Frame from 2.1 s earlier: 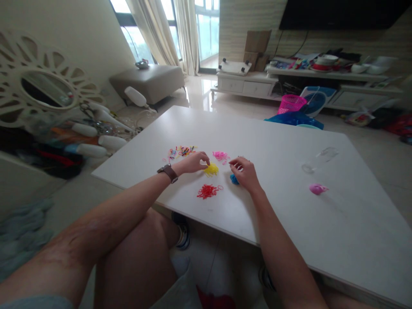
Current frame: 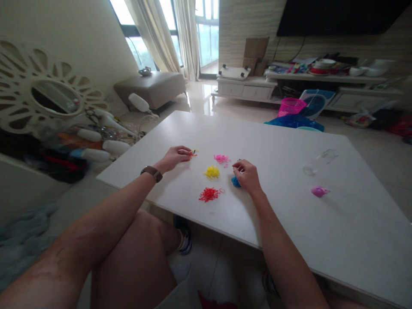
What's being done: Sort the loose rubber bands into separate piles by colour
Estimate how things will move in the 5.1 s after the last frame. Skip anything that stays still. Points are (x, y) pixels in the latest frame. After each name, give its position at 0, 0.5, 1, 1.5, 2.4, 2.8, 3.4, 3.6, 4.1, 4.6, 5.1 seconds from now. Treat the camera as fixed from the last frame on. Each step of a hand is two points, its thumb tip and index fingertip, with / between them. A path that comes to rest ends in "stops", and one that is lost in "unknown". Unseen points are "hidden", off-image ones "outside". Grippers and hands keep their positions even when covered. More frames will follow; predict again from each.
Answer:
small bunch of mixed rubber bands: (191, 155) (214, 162) (217, 167) (212, 162) (210, 164) (217, 169) (211, 165) (209, 166) (207, 167) (212, 171) (216, 178)
pink rubber band: hidden hidden (220, 169) (230, 167) (224, 163) hidden hidden hidden hidden hidden hidden
left hand: (194, 158)/(191, 153) (216, 165)/(214, 163) (221, 166)/(219, 165) (216, 164)/(213, 162) (214, 163)/(211, 163) (220, 169)/(217, 167) (215, 162)/(213, 166) (213, 165)/(212, 165) (211, 166)/(209, 167) (216, 172)/(214, 172) (214, 181)/(216, 177)
right hand: (235, 168)/(233, 169) (223, 174)/(221, 171) (221, 176)/(218, 170) (231, 169)/(228, 170) (223, 163)/(225, 164) (218, 173)/(218, 174) (224, 171)/(222, 173) (221, 173)/(220, 174) (215, 171)/(215, 170) (215, 173)/(214, 174) (221, 181)/(218, 181)

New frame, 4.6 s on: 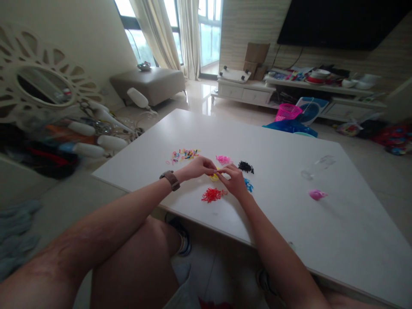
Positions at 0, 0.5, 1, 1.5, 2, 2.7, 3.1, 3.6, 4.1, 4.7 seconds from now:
small bunch of mixed rubber bands: (215, 172) (218, 178) (213, 185) hidden hidden hidden hidden hidden hidden hidden
small tangle of mixed rubber bands: hidden hidden hidden hidden hidden (190, 161) (192, 167) (196, 164) (194, 169) (217, 171)
left hand: (219, 173)/(217, 173) (217, 182)/(219, 178) (209, 190)/(214, 188) (204, 177)/(207, 175) (182, 162)/(184, 159) (189, 162)/(190, 164) (193, 169)/(191, 169) (195, 166)/(194, 166) (193, 172)/(193, 172) (217, 174)/(215, 171)
right hand: (217, 174)/(216, 175) (223, 182)/(220, 181) (226, 190)/(221, 191) (222, 186)/(219, 187) (228, 175)/(224, 176) (228, 175)/(224, 176) (227, 176)/(224, 177) (227, 177)/(224, 177) (227, 177)/(223, 178) (217, 174)/(217, 173)

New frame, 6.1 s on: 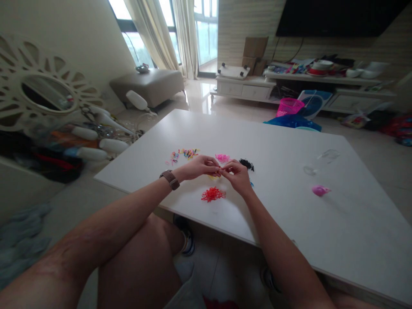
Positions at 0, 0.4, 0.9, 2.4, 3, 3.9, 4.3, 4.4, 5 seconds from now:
black rubber band: hidden hidden (222, 172) (253, 164) (253, 165) hidden hidden hidden hidden
right hand: (219, 170)/(222, 171) (220, 171)/(220, 170) (220, 172)/(222, 171) (256, 163)/(255, 162) (256, 164)/(255, 163) (220, 175)/(223, 176) stops

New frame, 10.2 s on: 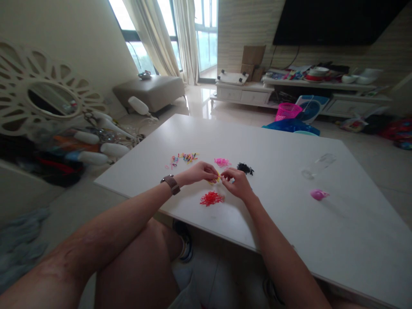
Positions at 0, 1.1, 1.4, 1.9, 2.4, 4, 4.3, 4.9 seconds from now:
small tangle of mixed rubber bands: (218, 176) (219, 176) (219, 177) (219, 177) (218, 175) (209, 166) (209, 166) (214, 171)
left hand: (220, 178)/(219, 178) (220, 179)/(218, 178) (220, 179)/(219, 178) (219, 179)/(218, 178) (219, 177)/(218, 176) (210, 167)/(211, 167) (212, 168)/(211, 167) (214, 175)/(215, 174)
right hand: (223, 178)/(222, 179) (224, 179)/(222, 180) (225, 179)/(222, 180) (224, 179)/(222, 180) (225, 175)/(224, 177) outside (219, 158)/(219, 158) (220, 180)/(220, 181)

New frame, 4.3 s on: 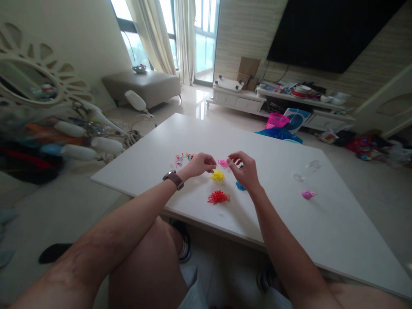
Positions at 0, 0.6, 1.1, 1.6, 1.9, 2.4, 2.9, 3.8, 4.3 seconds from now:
small tangle of mixed rubber bands: (214, 167) (218, 172) (218, 172) (220, 174) (222, 174) (222, 174) (215, 171) hidden hidden
red rubber band: hidden (223, 179) (221, 188) hidden hidden hidden hidden hidden hidden
left hand: (217, 168)/(216, 168) (219, 176)/(219, 174) (220, 173)/(218, 172) (223, 174)/(219, 173) (224, 173)/(221, 173) (224, 174)/(222, 174) (215, 171)/(216, 172) (191, 162)/(190, 161) (176, 168)/(178, 165)
right hand: (229, 159)/(228, 160) (225, 180)/(224, 181) (221, 188)/(222, 189) (222, 179)/(222, 180) (224, 177)/(224, 179) stops

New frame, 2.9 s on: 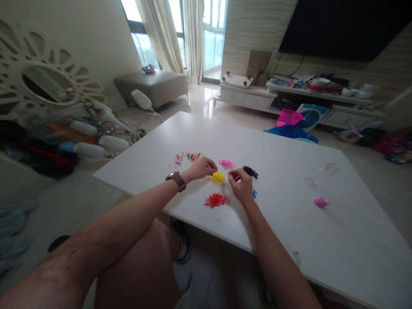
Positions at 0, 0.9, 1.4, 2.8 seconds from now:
left hand: (216, 172)/(217, 173) (191, 161)/(190, 160) (177, 167)/(179, 164) (178, 160)/(178, 160)

